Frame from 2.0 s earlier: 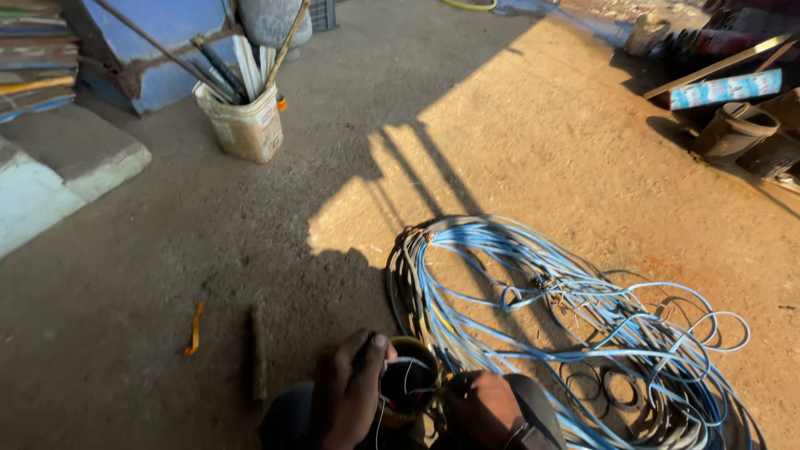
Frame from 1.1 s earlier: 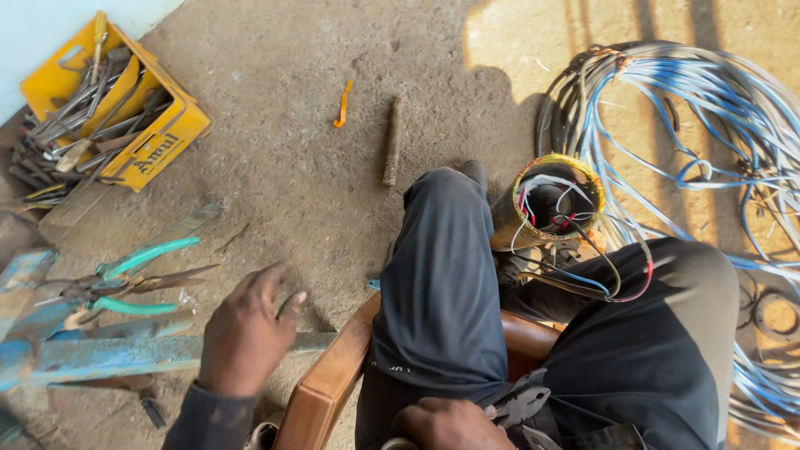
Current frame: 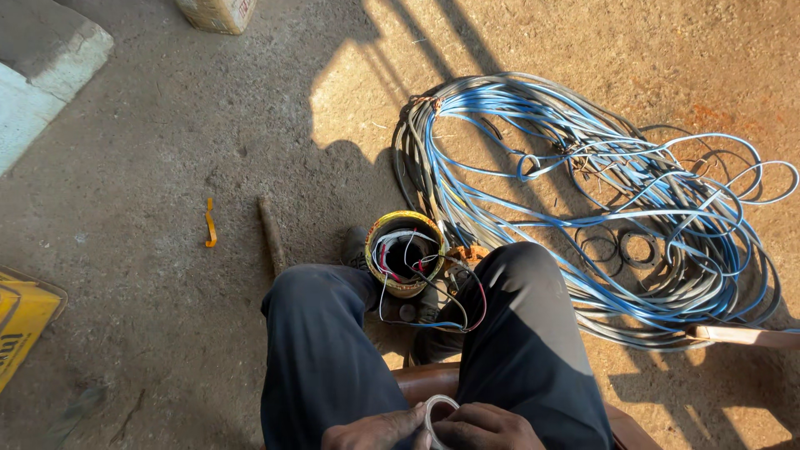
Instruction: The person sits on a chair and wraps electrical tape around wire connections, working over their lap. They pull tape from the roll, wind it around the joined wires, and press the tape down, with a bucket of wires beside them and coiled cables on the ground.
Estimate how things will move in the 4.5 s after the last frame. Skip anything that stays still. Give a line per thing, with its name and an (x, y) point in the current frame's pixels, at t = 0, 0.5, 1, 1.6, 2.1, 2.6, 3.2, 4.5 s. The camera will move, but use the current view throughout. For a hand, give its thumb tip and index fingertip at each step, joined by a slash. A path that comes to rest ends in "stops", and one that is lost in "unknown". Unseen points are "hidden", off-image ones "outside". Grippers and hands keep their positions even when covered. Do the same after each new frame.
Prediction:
roll of white electrical tape: (441, 420) (446, 419) (452, 422) (452, 419) (456, 414) (455, 410) (458, 410) (463, 414)
left hand: (422, 423)/(418, 412) (427, 430)/(425, 418) (437, 435)/(435, 424) (433, 427)/(433, 416) (437, 432)/(433, 415) (435, 425)/(432, 416) (439, 431)/(431, 397) (444, 431)/(433, 431)

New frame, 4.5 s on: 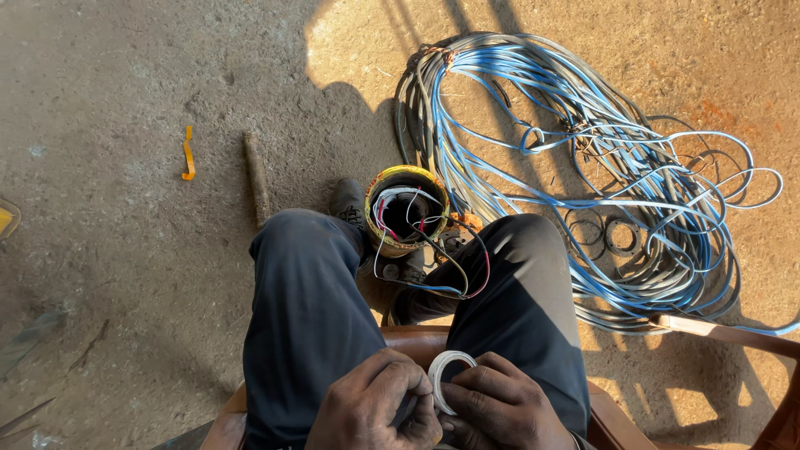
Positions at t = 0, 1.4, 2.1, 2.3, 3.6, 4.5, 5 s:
roll of white electrical tape: (452, 381) (404, 308) (441, 234) (435, 234) (420, 229) (432, 257) (430, 230)
spliced red, black and blue lead wires: (449, 278) (447, 261) (457, 219) (453, 218) (434, 227) (444, 240) (447, 228)
left hand: (431, 396)/(420, 395) (395, 300)/(390, 294) (436, 243)/(434, 230) (434, 236)/(435, 223) (404, 239)/(403, 220) (440, 257)/(428, 210) (440, 244)/(438, 218)
right hand: (439, 427)/(440, 392) (428, 314)/(426, 279) (456, 235)/(454, 238) (449, 232)/(448, 231) (429, 235)/(422, 245) (449, 250)/(444, 239) (448, 242)/(442, 229)

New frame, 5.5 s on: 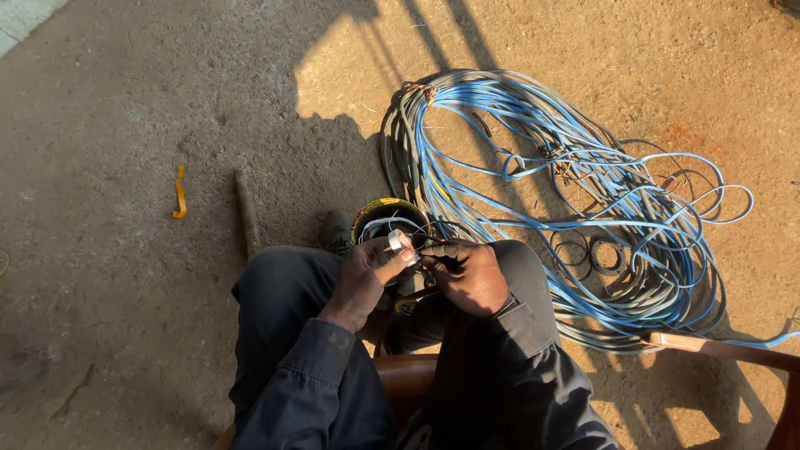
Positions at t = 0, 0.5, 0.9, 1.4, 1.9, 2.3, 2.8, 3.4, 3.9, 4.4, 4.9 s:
roll of white electrical tape: (399, 243) (411, 249) (406, 248) (422, 277) (409, 246) (395, 250) (400, 240) (409, 264) (400, 239) (402, 242) (405, 242)
left hand: (414, 258)/(415, 250) (411, 260)/(394, 237) (421, 261)/(413, 256) (432, 304)/(425, 272) (412, 265)/(398, 219) (414, 266)/(411, 241) (405, 256)/(385, 210) (425, 288)/(416, 246) (410, 261)/(387, 211) (419, 257)/(416, 238) (411, 254)/(386, 218)

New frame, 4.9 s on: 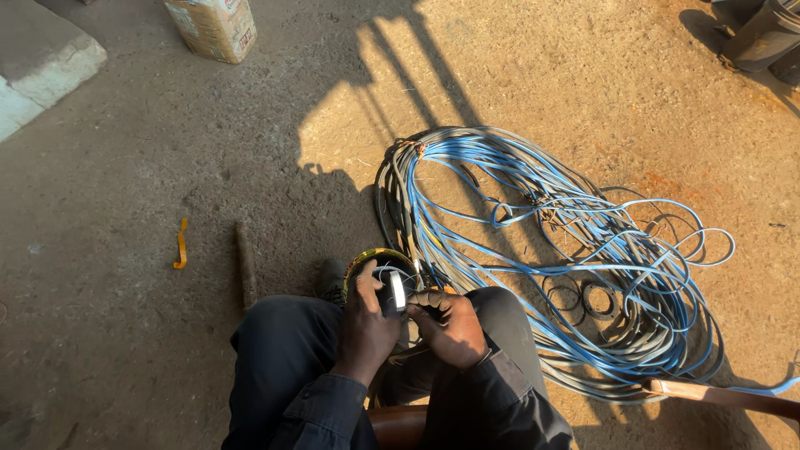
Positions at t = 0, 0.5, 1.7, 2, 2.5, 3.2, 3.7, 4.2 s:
roll of white electrical tape: (396, 291) (386, 299) (392, 302) (412, 319) (390, 297) (391, 301) (389, 301) (405, 307)
left hand: (401, 302)/(378, 268) (402, 301)/(399, 278) (416, 321)/(402, 294) (423, 329)/(405, 309) (413, 317)/(403, 276) (406, 313)/(383, 270) (411, 313)/(406, 306) (413, 323)/(401, 299)

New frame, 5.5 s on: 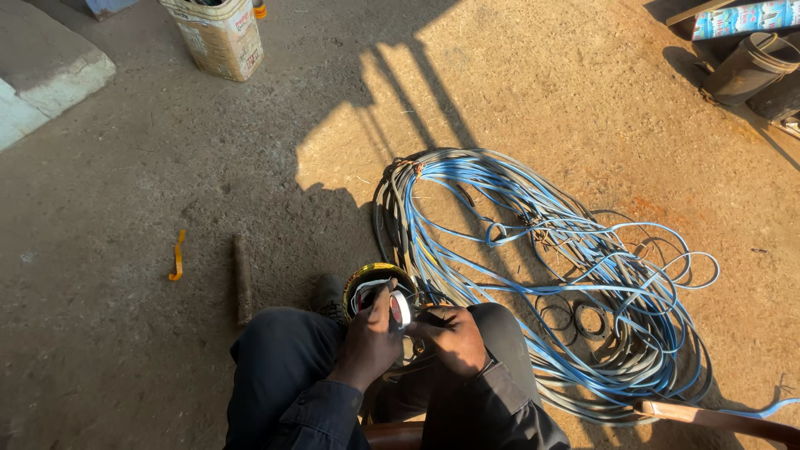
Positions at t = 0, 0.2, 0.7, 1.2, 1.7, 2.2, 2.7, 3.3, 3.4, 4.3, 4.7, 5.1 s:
roll of white electrical tape: (400, 309) (391, 306) (415, 340) (393, 315) (392, 319) (392, 312) (398, 329) (379, 311) (385, 323) (385, 306) stops
left hand: (408, 325)/(389, 276) (408, 320)/(398, 302) (415, 341)/(417, 312) (410, 330)/(399, 292) (408, 337)/(403, 308) (404, 325)/(386, 280) (412, 345)/(407, 320) (392, 333)/(392, 303) (397, 343)/(397, 307) (401, 330)/(391, 292) (402, 334)/(397, 305) (400, 327)/(377, 301)
right hand: (411, 329)/(408, 326) (414, 329)/(410, 322) (421, 322)/(418, 319) (418, 326)/(411, 315) (419, 328)/(412, 319) (409, 331)/(406, 331) (426, 338)/(422, 333) (404, 326)/(402, 322) (409, 320)/(407, 316) (407, 319)/(404, 312) (411, 322)/(403, 314) (403, 323)/(400, 325)

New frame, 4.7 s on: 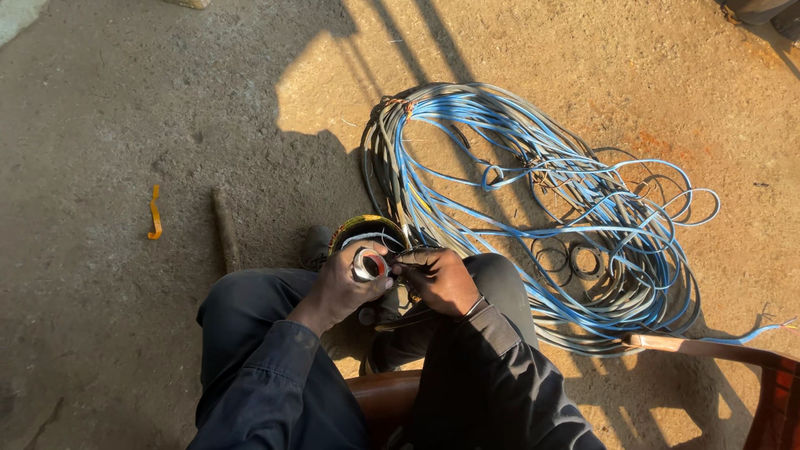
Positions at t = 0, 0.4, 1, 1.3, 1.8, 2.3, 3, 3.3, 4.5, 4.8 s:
roll of white electrical tape: (369, 264) (373, 264) (368, 256) (377, 275) (371, 258) (371, 263) (371, 263) (395, 291) (388, 275) (387, 261)
left hand: (393, 286)/(386, 256) (391, 279)/(365, 252) (388, 268)/(384, 252) (397, 295)/(386, 263) (395, 270)/(363, 233) (391, 276)/(386, 257) (387, 273)/(362, 234) (385, 282)/(385, 268) (378, 269)/(393, 268) (401, 282)/(379, 269)

